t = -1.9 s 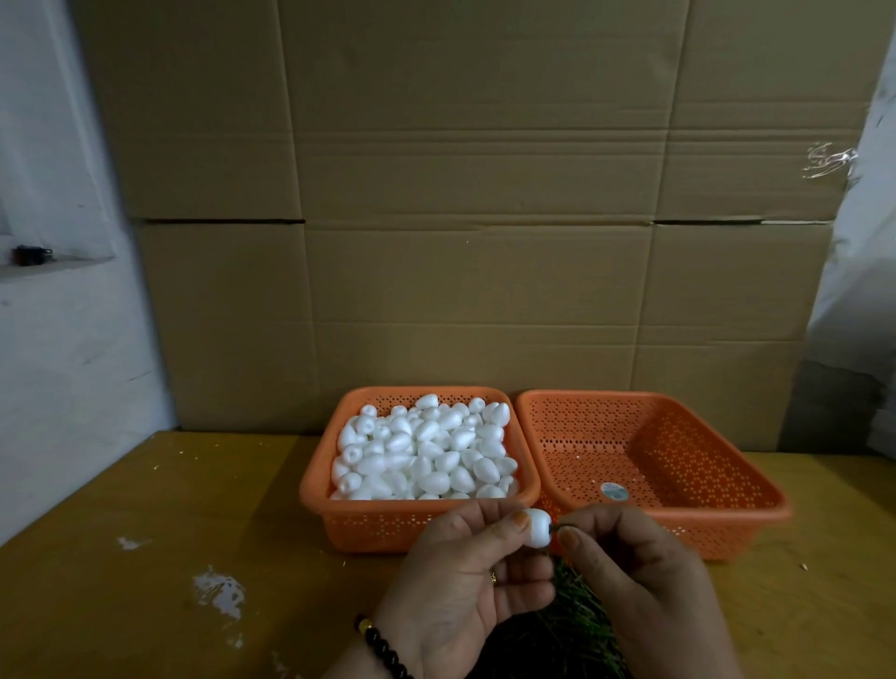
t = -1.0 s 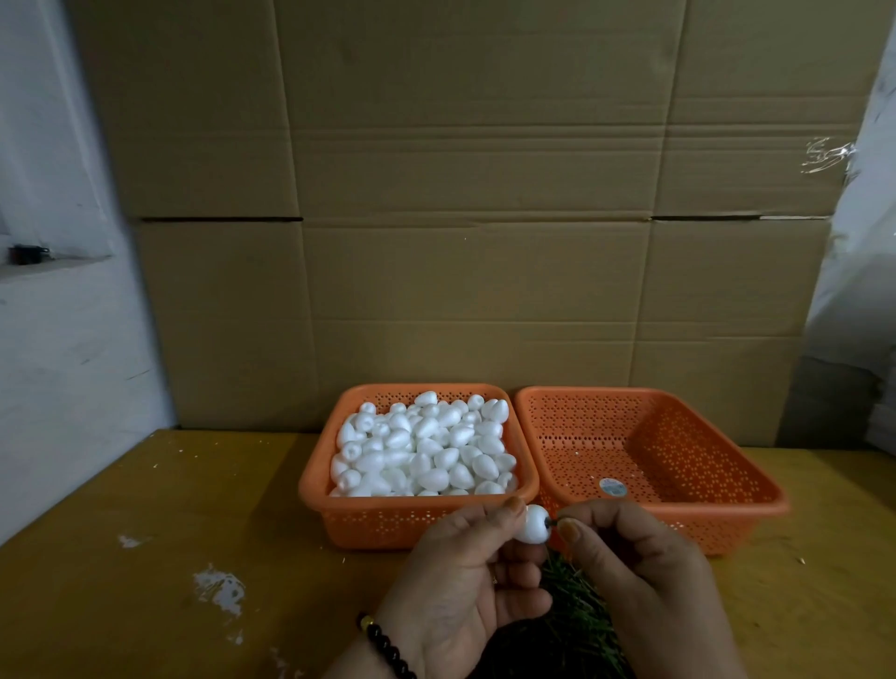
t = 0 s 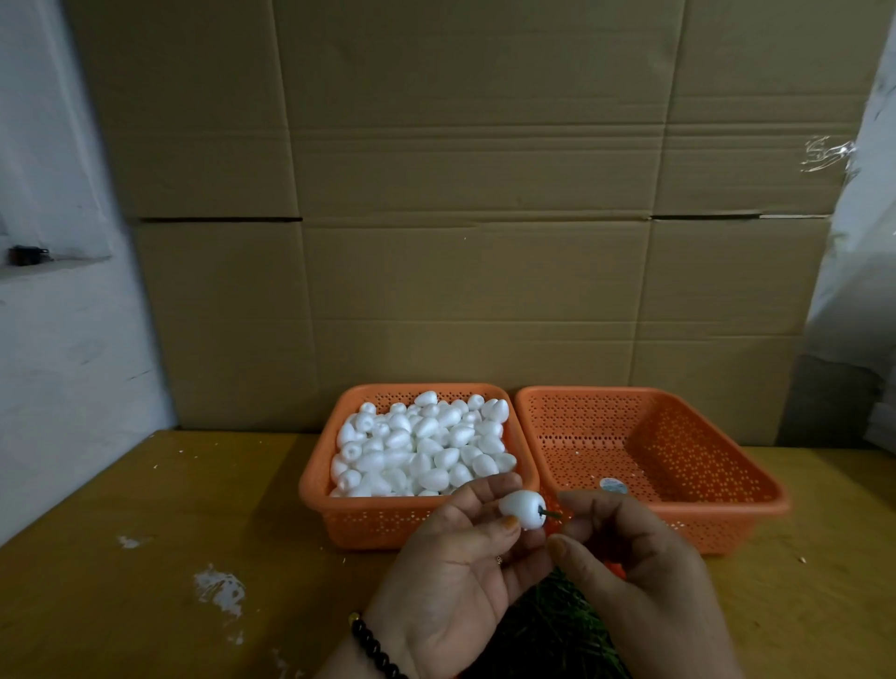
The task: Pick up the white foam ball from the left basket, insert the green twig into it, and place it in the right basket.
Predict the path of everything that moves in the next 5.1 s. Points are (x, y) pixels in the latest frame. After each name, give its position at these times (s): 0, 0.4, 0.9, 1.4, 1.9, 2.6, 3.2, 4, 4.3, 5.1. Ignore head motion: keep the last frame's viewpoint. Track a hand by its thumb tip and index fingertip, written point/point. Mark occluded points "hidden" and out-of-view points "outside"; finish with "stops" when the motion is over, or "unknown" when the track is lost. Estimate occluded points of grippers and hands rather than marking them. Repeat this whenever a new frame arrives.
white foam ball: (522, 510) (500, 484) (478, 476) (494, 480) (518, 500) (535, 515) (538, 518) (603, 475) hidden hidden
green twig: (552, 514) (510, 466) (482, 449) (515, 466) (546, 498) (560, 517) (561, 518) hidden hidden hidden
left hand: (535, 539)/(540, 490) (497, 491)/(534, 487) (469, 468)/(514, 482) (496, 479)/(522, 476) (522, 501)/(519, 494) (538, 513)/(540, 512) (540, 515)/(539, 517) (537, 499)/(522, 501) (524, 514)/(521, 507) (472, 448)/(476, 445)
right hand: (544, 563)/(552, 518) (544, 558)/(550, 519) (543, 560)/(550, 523) (545, 557)/(550, 525) (561, 536)/(564, 499) (561, 531)/(557, 517) (563, 530)/(556, 518) (588, 496)/(600, 476) (607, 470)/(631, 481) (528, 610)/(512, 558)

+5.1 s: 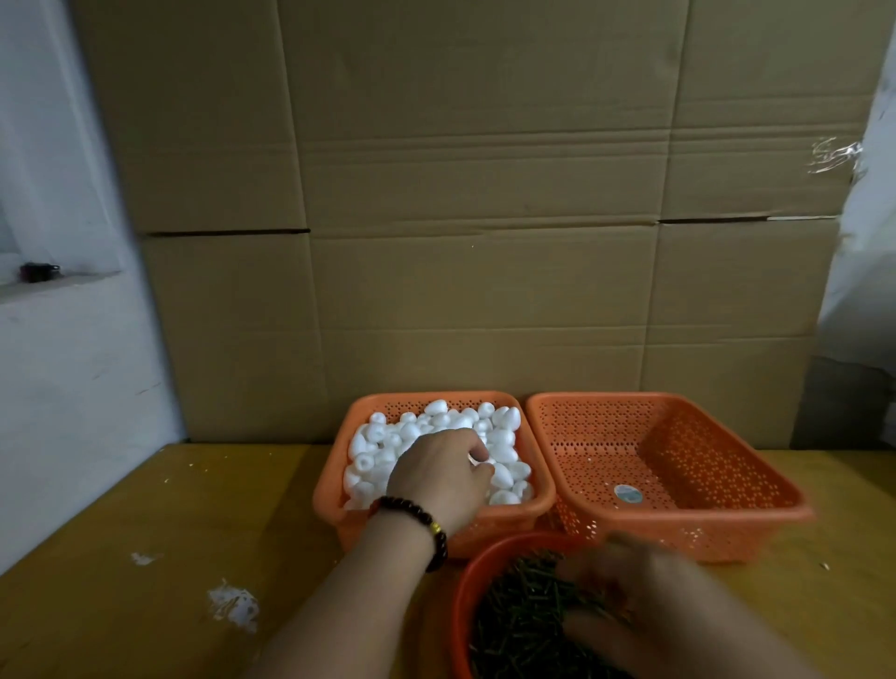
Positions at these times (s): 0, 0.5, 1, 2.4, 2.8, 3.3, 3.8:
white foam ball: hidden hidden hidden (491, 479) (496, 492) (497, 496) (516, 505)
left hand: (487, 458)/(491, 454) (531, 479)/(512, 427) (498, 451)/(482, 433) (487, 487)/(508, 476) (504, 500)/(514, 474) (521, 510)/(523, 483) (546, 550)/(509, 506)
right hand: (553, 625)/(533, 570) (524, 674)/(507, 598) (525, 661)/(515, 613) stops

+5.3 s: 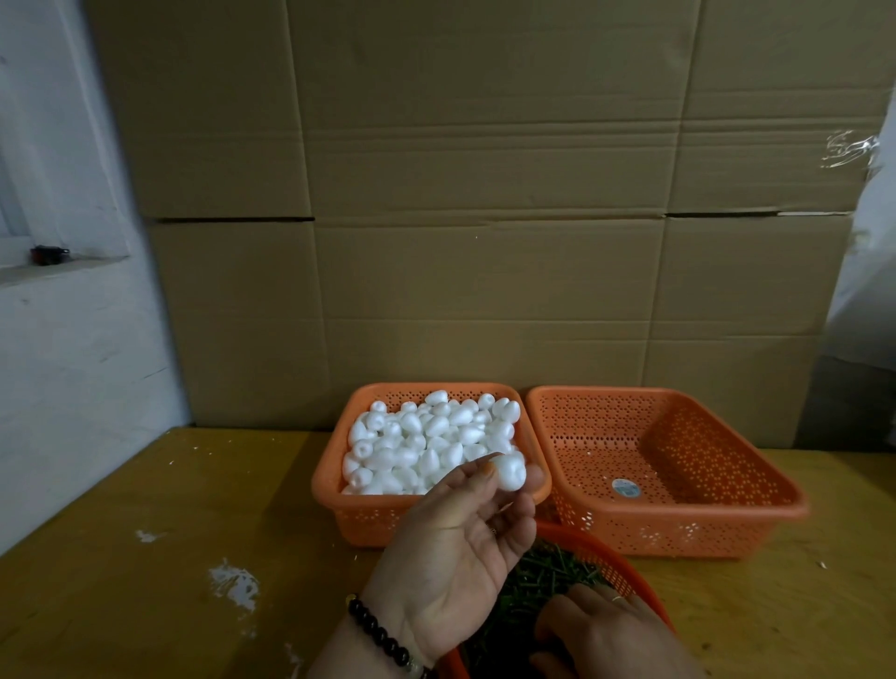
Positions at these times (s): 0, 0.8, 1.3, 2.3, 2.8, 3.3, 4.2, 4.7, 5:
white foam ball: (508, 470) (500, 483) (501, 487) (511, 490) (516, 490) (519, 491) (533, 497) stops
green twig: hidden hidden hidden (609, 515) (612, 452) (560, 488) (553, 499) stops
left hand: (507, 477)/(522, 462) (499, 481)/(517, 472) (502, 480)/(518, 475) (514, 487)/(528, 476) (521, 490)/(545, 484) (522, 491)/(543, 486) (538, 505)/(556, 489) (545, 506)/(565, 493) (542, 503)/(562, 495)
right hand: (511, 635)/(509, 594) (549, 613)/(527, 596) (591, 571)/(602, 584) (608, 548)/(597, 522) (623, 471)/(619, 458) (570, 507)/(572, 490) (560, 507)/(555, 496) (559, 515)/(553, 505) (563, 514)/(558, 503)

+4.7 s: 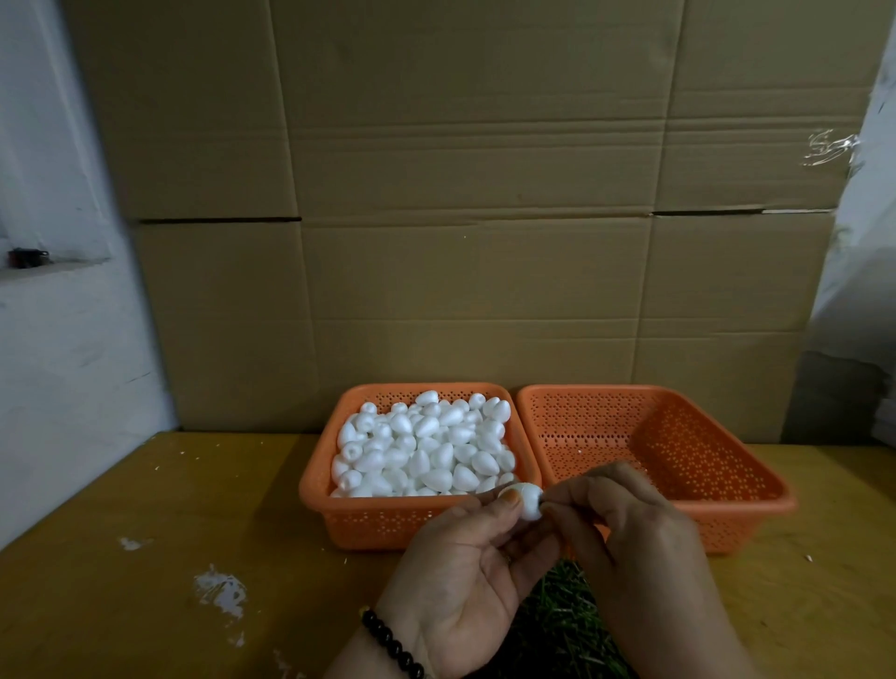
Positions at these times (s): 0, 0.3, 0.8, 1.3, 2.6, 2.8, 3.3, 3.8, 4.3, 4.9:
white foam ball: (525, 501) (525, 498) (524, 498) (510, 488) (492, 481) (495, 482) (500, 485) (519, 498) (557, 526) (620, 474)
green twig: (543, 501) (543, 499) (542, 500) (527, 485) (502, 453) (505, 457) (524, 471) (553, 501) (587, 542) hidden
left hand: (533, 505)/(553, 492) (530, 503)/(550, 494) (531, 504)/(551, 495) (519, 485)/(551, 490) (501, 480)/(524, 467) (515, 497)/(519, 470) (528, 520)/(503, 469) (545, 543)/(534, 487) (530, 506)/(505, 471) (513, 504)/(502, 474)
right hand: (548, 515)/(542, 504) (551, 513)/(546, 503) (549, 515)/(545, 504) (539, 518)/(540, 487) (551, 505)/(549, 485) (553, 507)/(550, 490) (554, 507)/(551, 485) (537, 541)/(522, 468) (543, 542)/(555, 522) (612, 469)/(620, 461)

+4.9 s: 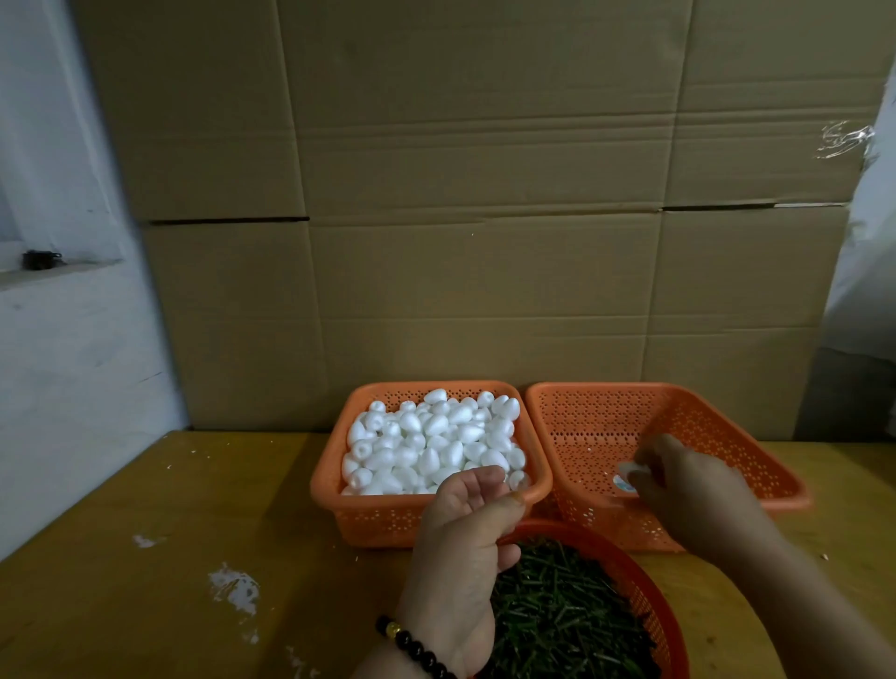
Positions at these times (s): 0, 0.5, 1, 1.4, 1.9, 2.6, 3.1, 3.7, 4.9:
white foam ball: hidden hidden hidden hidden (463, 450) (512, 477) (516, 486) (522, 482) (495, 460)
left hand: (525, 502)/(513, 471) (501, 500)/(495, 468) (427, 444)/(434, 418) (429, 467)/(445, 415) (472, 460)/(466, 437) (506, 476)/(546, 478) (523, 477)/(543, 444) (522, 482)/(540, 458) (491, 461)/(530, 460)
right hand: (623, 466)/(631, 458) (578, 551)/(575, 542) (527, 649)/(510, 574) (521, 640)/(507, 583) (519, 631)/(505, 584) (517, 634)/(506, 586) (516, 638)/(515, 594) (571, 631)/(553, 615) (577, 585)/(604, 595)

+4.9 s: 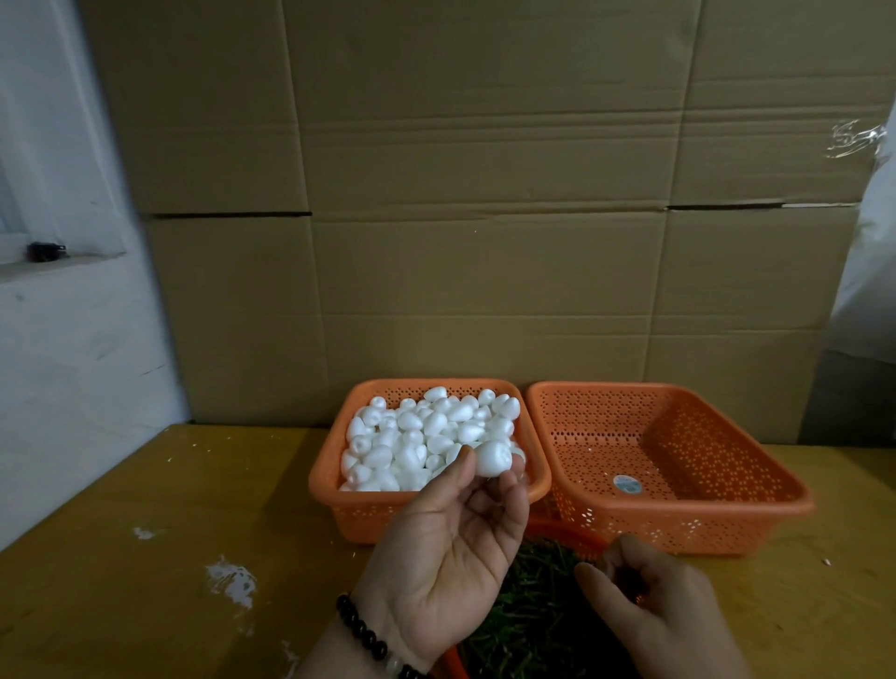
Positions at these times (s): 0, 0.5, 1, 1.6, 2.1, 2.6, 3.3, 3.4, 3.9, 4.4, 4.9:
white foam ball: (493, 458) (490, 458) (482, 464) (503, 474) (516, 480) (521, 489) (529, 490) (529, 495) (538, 508) (537, 502) (540, 494)
green twig: hidden hidden hidden hidden hidden (570, 546) (585, 533) (586, 532) (586, 527) (589, 522) (592, 511)
left hand: (488, 459)/(528, 458) (483, 457)/(521, 446) (466, 442)/(516, 454) (493, 453)/(539, 463) (522, 476)/(541, 464) (545, 529)/(538, 470) (539, 516)/(527, 464) (536, 520)/(522, 468) (541, 521)/(551, 464) (547, 525)/(554, 473) (572, 524)/(545, 478)
right hand: (574, 585)/(601, 596) (572, 587)/(595, 589) (570, 591)/(594, 591) (567, 593)/(600, 606) (579, 584)/(581, 582) (579, 574)/(568, 551) (581, 564)/(578, 531) (582, 563)/(579, 530) (591, 553)/(584, 520) (598, 555)/(589, 513) (601, 543)/(597, 516)

